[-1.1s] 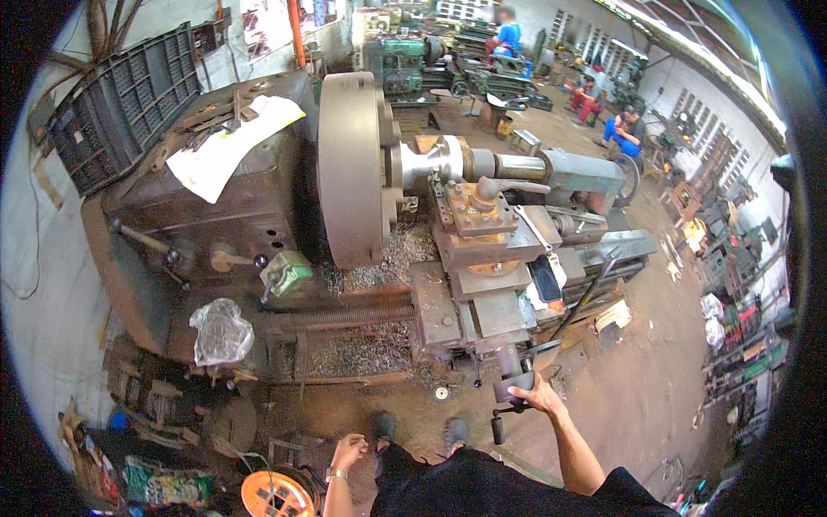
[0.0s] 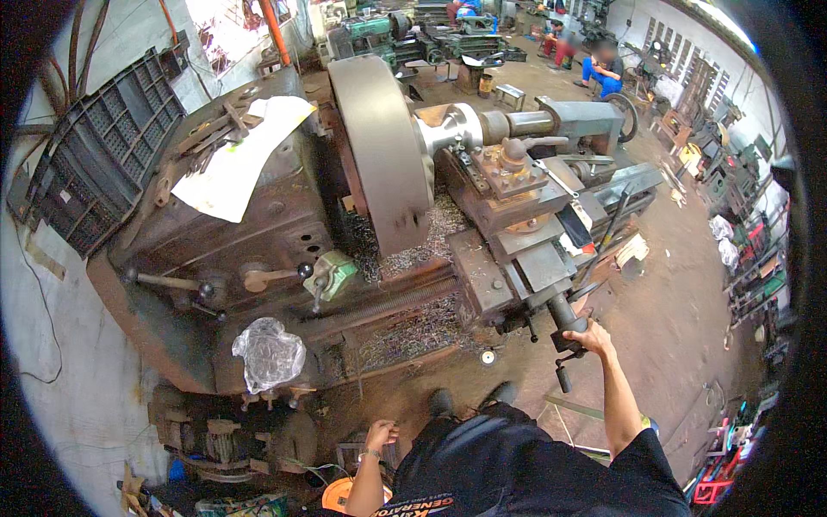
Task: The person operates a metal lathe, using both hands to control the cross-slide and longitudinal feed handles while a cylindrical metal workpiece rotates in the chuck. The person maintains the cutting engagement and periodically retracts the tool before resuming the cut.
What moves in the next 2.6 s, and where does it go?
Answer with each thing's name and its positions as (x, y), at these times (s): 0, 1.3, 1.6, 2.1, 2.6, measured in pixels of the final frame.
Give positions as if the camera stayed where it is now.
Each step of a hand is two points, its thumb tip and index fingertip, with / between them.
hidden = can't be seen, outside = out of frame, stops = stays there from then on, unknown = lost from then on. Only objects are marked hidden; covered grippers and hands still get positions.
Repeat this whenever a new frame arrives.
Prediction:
metal gear lever with black ball knob: (279, 274) (279, 274) (276, 275) (237, 277) (248, 276)
left hand: (391, 422)/(395, 421) (339, 285)/(311, 280) (313, 261)/(307, 244) (193, 260)/(178, 234) (208, 255)/(214, 268)

